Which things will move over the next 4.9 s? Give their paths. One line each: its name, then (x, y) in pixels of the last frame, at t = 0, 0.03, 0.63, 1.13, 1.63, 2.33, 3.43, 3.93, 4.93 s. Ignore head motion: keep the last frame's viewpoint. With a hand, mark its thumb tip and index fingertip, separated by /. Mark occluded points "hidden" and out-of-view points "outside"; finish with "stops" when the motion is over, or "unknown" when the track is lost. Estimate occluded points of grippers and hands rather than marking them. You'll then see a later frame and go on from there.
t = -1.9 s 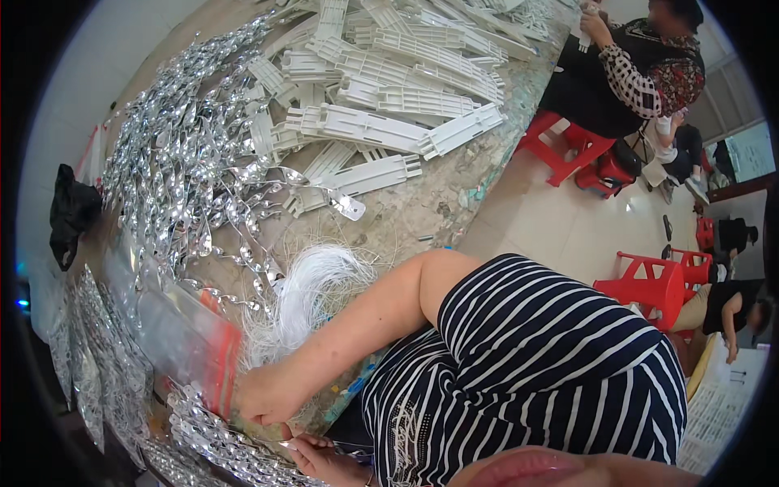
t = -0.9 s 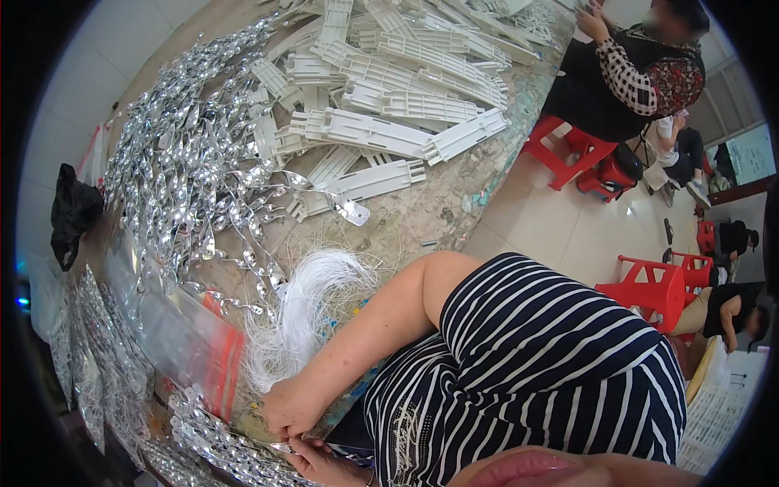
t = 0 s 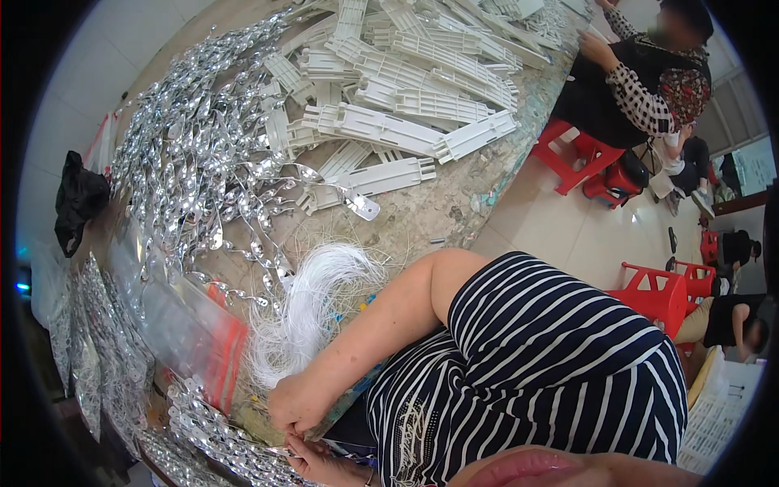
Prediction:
silver twisted spiral strip: (321, 452) (322, 452) (325, 454) (327, 458) (334, 463) (327, 457) (325, 458) (324, 458) (297, 430)
single white string: (292, 438) (292, 439) (293, 440) (296, 442) (276, 428) (301, 443) (297, 440) (296, 439) (266, 417)
left hand: (287, 438)/(296, 441) (287, 438)/(297, 441) (292, 439)/(297, 445) (293, 443)/(299, 448) (287, 457)/(289, 455) (297, 444)/(302, 450) (299, 441)/(300, 441) (298, 442)/(302, 442) (309, 427)/(279, 418)
right hand: (303, 432)/(299, 428) (302, 432)/(300, 428) (300, 433)/(299, 431) (299, 432)/(298, 430) (280, 419)/(279, 419) (309, 444)/(305, 438) (303, 435)/(301, 432) (304, 435)/(302, 433) (272, 413)/(271, 409)

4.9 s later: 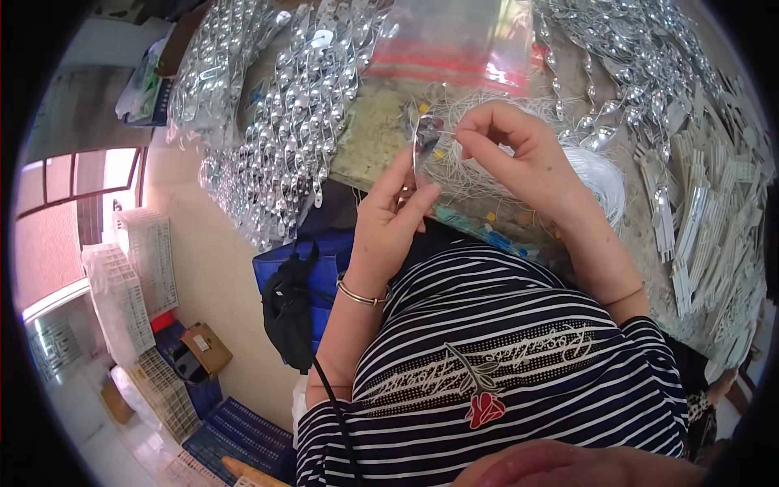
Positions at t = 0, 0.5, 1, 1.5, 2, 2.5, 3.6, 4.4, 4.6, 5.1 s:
silver twisted spiral strip: (414, 174) (413, 189) (414, 193) (417, 197) (412, 194) (426, 189) (343, 264) (341, 261) (345, 258) (350, 249)
single white string: (448, 134) (450, 136) (448, 137) (446, 139) (447, 139) (458, 137) (440, 159) (446, 168) (452, 166) (449, 176)
left hand: (432, 191)/(418, 146) (437, 196)/(422, 150) (438, 197)/(421, 152) (443, 200)/(432, 161) (439, 195)/(424, 153) (440, 200)/(438, 159) (418, 202)/(428, 165) (423, 208)/(435, 175) (426, 214)/(439, 179) (439, 207)/(444, 173)
right hand: (465, 142)/(463, 139) (465, 144)/(466, 142) (465, 146)/(465, 144) (459, 149)/(459, 147) (462, 153)/(454, 137) (461, 153)/(450, 134) (459, 166)/(452, 156) (452, 162)/(449, 155) (458, 144)/(455, 148) (458, 144)/(457, 151)

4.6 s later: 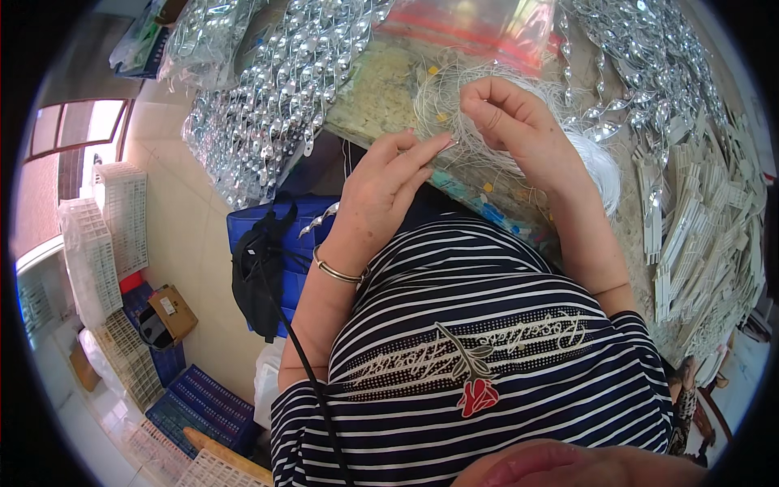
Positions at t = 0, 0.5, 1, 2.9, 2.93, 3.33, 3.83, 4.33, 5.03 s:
silver twisted spiral strip: (330, 212) (337, 202) (345, 190) (329, 202) (332, 197) (334, 184) (336, 184) (334, 187) (344, 183)
left hand: (422, 175)/(442, 140) (439, 168)/(449, 133) (458, 153)/(456, 144) (435, 138)/(441, 134) (443, 140)/(449, 136) (441, 145)/(445, 144) (444, 137)/(450, 136) (436, 139)/(442, 135) (455, 155)/(455, 150)
right hand: (469, 106)/(464, 111) (471, 104)/(468, 113) (463, 120)/(459, 119) (481, 129)/(477, 125) (476, 133)/(473, 128) (479, 124)/(479, 119) (483, 120)/(481, 119) (505, 100)/(488, 104) (479, 118)/(470, 117)

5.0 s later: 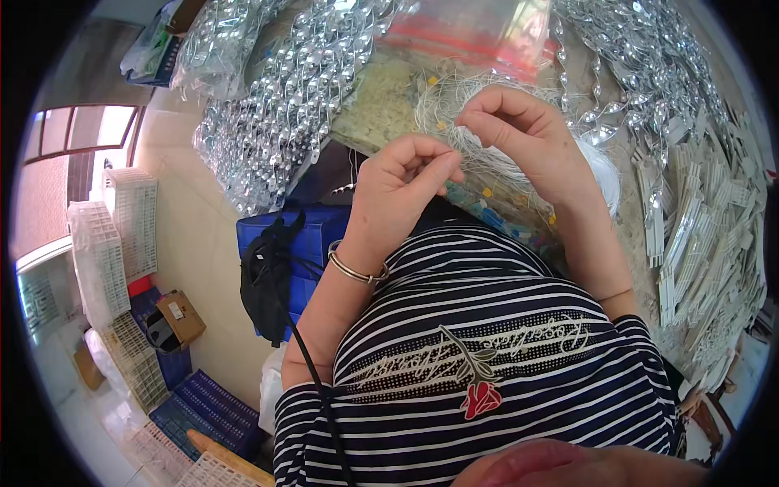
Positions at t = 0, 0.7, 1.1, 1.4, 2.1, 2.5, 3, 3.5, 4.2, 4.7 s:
single white string: (458, 139) (456, 154) (455, 135) (451, 133) (450, 145) (450, 148) (444, 140) (444, 143) stops
left hand: (452, 161)/(452, 156) (452, 172)/(453, 169) (446, 147)/(450, 133) (439, 150)/(442, 138) (434, 155)/(441, 148) (438, 155)/(445, 148) (431, 155)/(435, 146) stops
right hand: (472, 124)/(464, 123) (462, 143)/(461, 142) (463, 131)/(457, 127) (472, 118)/(457, 118) (462, 133)/(445, 128) (460, 145)/(450, 144) (466, 133)/(452, 129) (459, 150)/(445, 134) (459, 156)/(446, 137) (456, 161)/(444, 139)

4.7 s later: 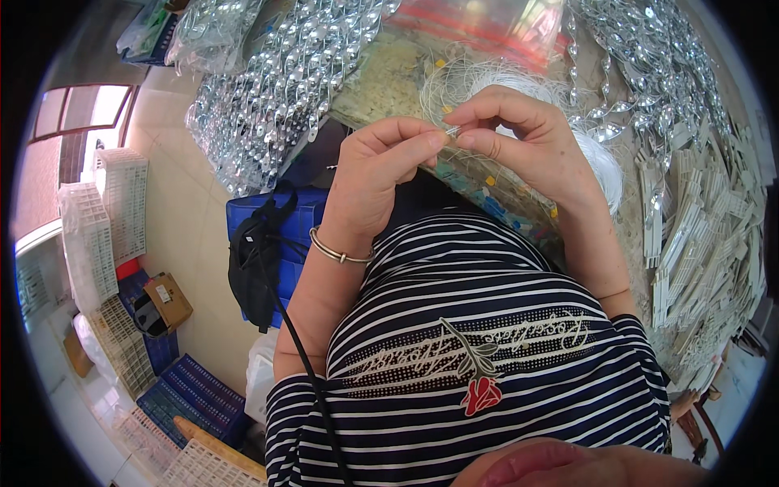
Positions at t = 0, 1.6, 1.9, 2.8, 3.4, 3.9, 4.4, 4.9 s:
right hand: (465, 146)/(454, 122) (470, 129)/(468, 123) (469, 122)/(470, 116) (469, 120)/(466, 118) (470, 118)/(462, 115) (471, 121)/(468, 118) (475, 118)/(457, 104) (467, 133)/(462, 123)

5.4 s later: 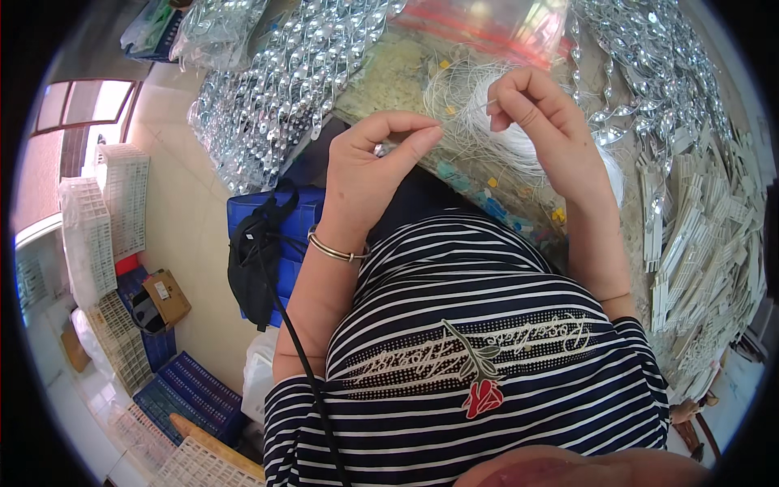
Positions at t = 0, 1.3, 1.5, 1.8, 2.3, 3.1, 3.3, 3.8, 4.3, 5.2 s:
silver twisted spiral strip: (380, 150) hidden hidden (338, 169) (341, 165) (346, 159) (342, 160) (340, 159) (341, 159) (339, 168)
single white string: (463, 118) (432, 119) (443, 119) (454, 127) (456, 118) (452, 127) (453, 128) (451, 126) (451, 127) (458, 132)
left hand: (429, 139)/(429, 125) (430, 130)/(437, 126) (432, 133)/(435, 127) (443, 139)/(444, 137) (442, 137)/(443, 128) (444, 141)/(446, 131) (445, 140)/(445, 133) (442, 136)/(443, 132) (443, 140)/(443, 134) (446, 147)/(447, 132)
right hand: (506, 95)/(495, 102) (454, 148)/(451, 139) (464, 138)/(463, 132) (466, 128)/(464, 127) (484, 114)/(472, 105) (472, 133)/(468, 122) (470, 135)/(470, 127) (463, 137)/(462, 130) (464, 129)/(459, 124) (473, 118)/(468, 122)

